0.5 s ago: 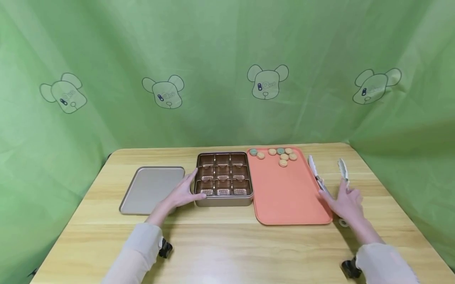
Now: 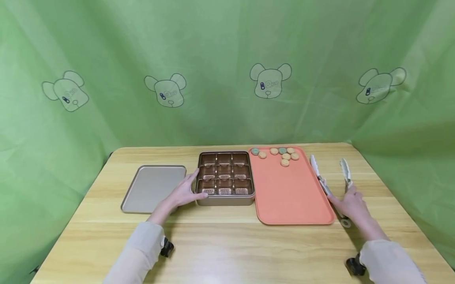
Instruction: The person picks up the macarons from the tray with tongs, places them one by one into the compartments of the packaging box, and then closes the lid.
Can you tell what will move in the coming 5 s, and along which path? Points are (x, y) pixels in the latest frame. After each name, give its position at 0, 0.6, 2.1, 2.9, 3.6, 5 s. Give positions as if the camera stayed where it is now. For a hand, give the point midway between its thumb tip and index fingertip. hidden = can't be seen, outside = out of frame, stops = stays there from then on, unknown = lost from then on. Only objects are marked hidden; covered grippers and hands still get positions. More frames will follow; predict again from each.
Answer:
metal tongs with white tips: (336, 187) (336, 187) (331, 176) (312, 185) (307, 180) (252, 193)
orange macaron: (285, 163) (285, 163) (285, 163) (285, 163) (285, 161) (219, 180)
right hand: (349, 192) (346, 201) (347, 182) (329, 189) (323, 185) (273, 197)

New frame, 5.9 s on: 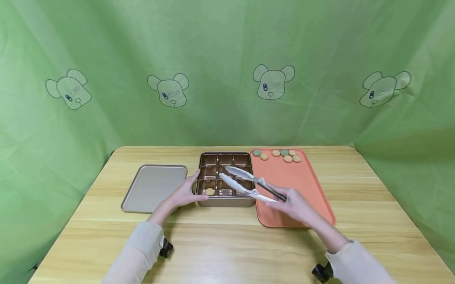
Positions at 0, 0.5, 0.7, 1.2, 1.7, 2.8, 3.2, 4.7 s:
metal tongs with white tips: (257, 188) (288, 178) (292, 178) (287, 173) (286, 170) (275, 194) (267, 198) (310, 175)
orange macaron: (264, 156) (264, 156) (264, 156) (264, 156) (264, 155) (236, 181) hidden (227, 192)
right hand: (276, 192) (306, 183) (308, 182) (305, 176) (302, 174) (295, 198) (288, 201) (325, 180)

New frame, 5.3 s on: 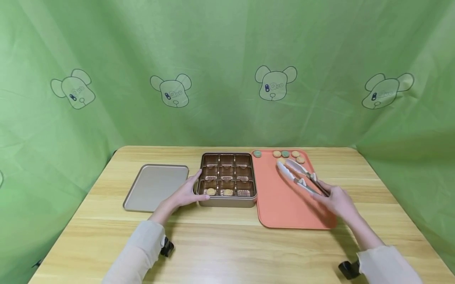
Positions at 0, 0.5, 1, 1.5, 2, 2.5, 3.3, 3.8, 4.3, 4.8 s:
metal tongs with white tips: (307, 180) (298, 187) (287, 201) (305, 186) (325, 177) (320, 173) (316, 174) (317, 175) (311, 178) (299, 176)
orange macaron: (281, 161) (263, 167) (248, 184) (245, 193) stops
orange macaron: (300, 160) (300, 160) (300, 160) (300, 160) (300, 160) (300, 160) (297, 159) (296, 161) (288, 161) (274, 159)
right hand: (323, 185) (317, 194) (307, 206) (323, 192) (340, 182) (335, 177) (332, 179) (332, 181) (327, 183) (316, 181)

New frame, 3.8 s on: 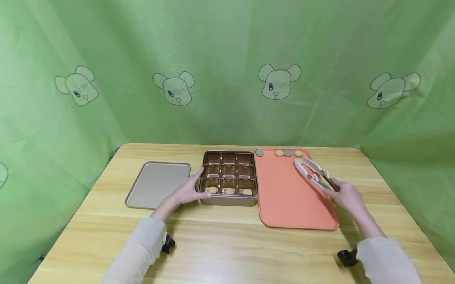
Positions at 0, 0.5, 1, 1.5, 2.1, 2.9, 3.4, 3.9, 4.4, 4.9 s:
metal tongs with white tips: (319, 175) (314, 178) (302, 176) (285, 176) (260, 175) (247, 177) (281, 169) (288, 174) (284, 170) (281, 168)
orange macaron: (299, 161) (290, 161) (276, 159) (257, 158) (231, 161) (211, 176) stops
right hand: (335, 181) (329, 183) (319, 181) (303, 180) (278, 180) (266, 181) (297, 173) (305, 179) (300, 175) (297, 171)

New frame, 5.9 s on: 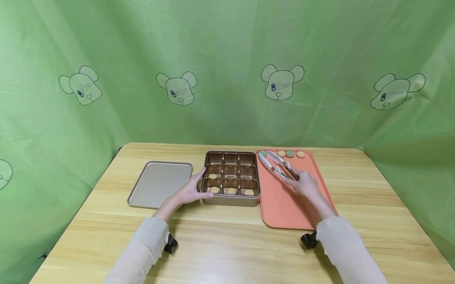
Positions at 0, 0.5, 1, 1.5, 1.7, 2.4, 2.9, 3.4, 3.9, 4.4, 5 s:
metal tongs with white tips: (282, 167) (284, 169) (291, 170) (275, 180) (269, 184) (271, 183) (299, 179) (306, 176) (302, 170) (299, 168) (298, 171)
green macaron: (263, 154) (264, 155) (265, 149) (243, 159) (238, 166) (231, 176) stops
right hand: (298, 171) (301, 174) (308, 175) (294, 186) (288, 189) (289, 187) (315, 183) (321, 182) (317, 175) (314, 172) (314, 176)

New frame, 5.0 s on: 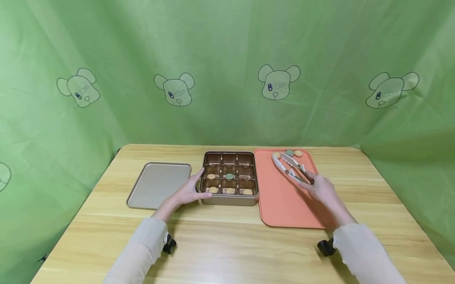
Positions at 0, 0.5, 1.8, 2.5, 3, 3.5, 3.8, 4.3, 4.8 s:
metal tongs with white tips: (296, 170) (291, 176) (281, 186) (304, 179) (310, 173) (305, 169) (306, 169) (301, 173) (293, 170)
orange macaron: (277, 155) (267, 158) (245, 177) stops
green macaron: (289, 153) (289, 153) (289, 153) (289, 153) (289, 153) (289, 153) (290, 154) (282, 156) (269, 152)
right hand: (311, 174) (309, 181) (299, 190) (320, 186) (324, 178) (320, 173) (320, 173) (316, 177) (308, 175)

